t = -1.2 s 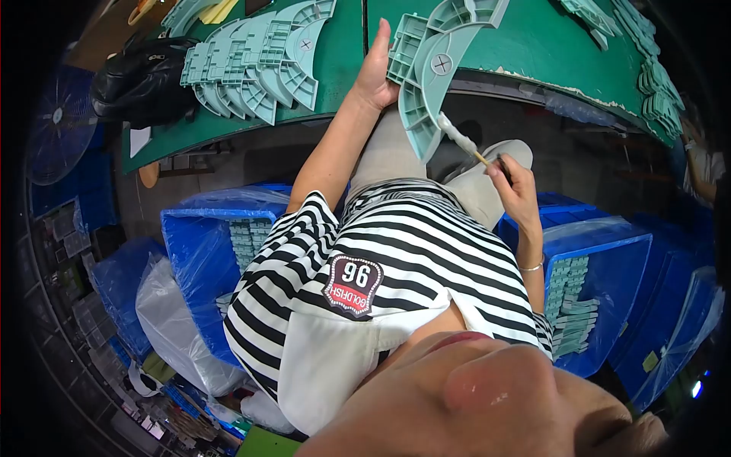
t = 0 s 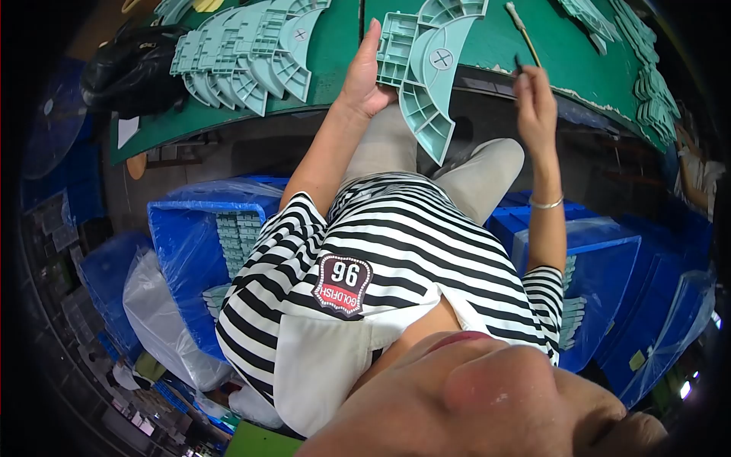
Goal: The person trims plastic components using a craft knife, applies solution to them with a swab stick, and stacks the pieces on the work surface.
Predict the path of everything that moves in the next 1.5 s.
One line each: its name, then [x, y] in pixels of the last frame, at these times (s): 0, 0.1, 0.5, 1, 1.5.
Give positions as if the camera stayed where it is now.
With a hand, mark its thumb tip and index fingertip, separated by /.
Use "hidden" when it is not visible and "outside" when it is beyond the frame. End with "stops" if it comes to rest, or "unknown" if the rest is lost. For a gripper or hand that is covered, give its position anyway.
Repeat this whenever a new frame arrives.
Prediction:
curved mint-green plastic component: [432, 66] [439, 69] [449, 80] stops
wooden swab stick with white tip: [527, 38] [539, 61] stops
small black craft knife: [519, 66] [495, 93] [476, 97] stops
left hand: [373, 23]/[410, 26] [385, 25]/[419, 29] [402, 38]/[436, 45] [405, 37]/[439, 46] [409, 39]/[439, 47]
right hand: [520, 77]/[517, 73] [498, 95]/[493, 98] [479, 102]/[477, 110] [483, 103]/[474, 121] [478, 103]/[477, 126]

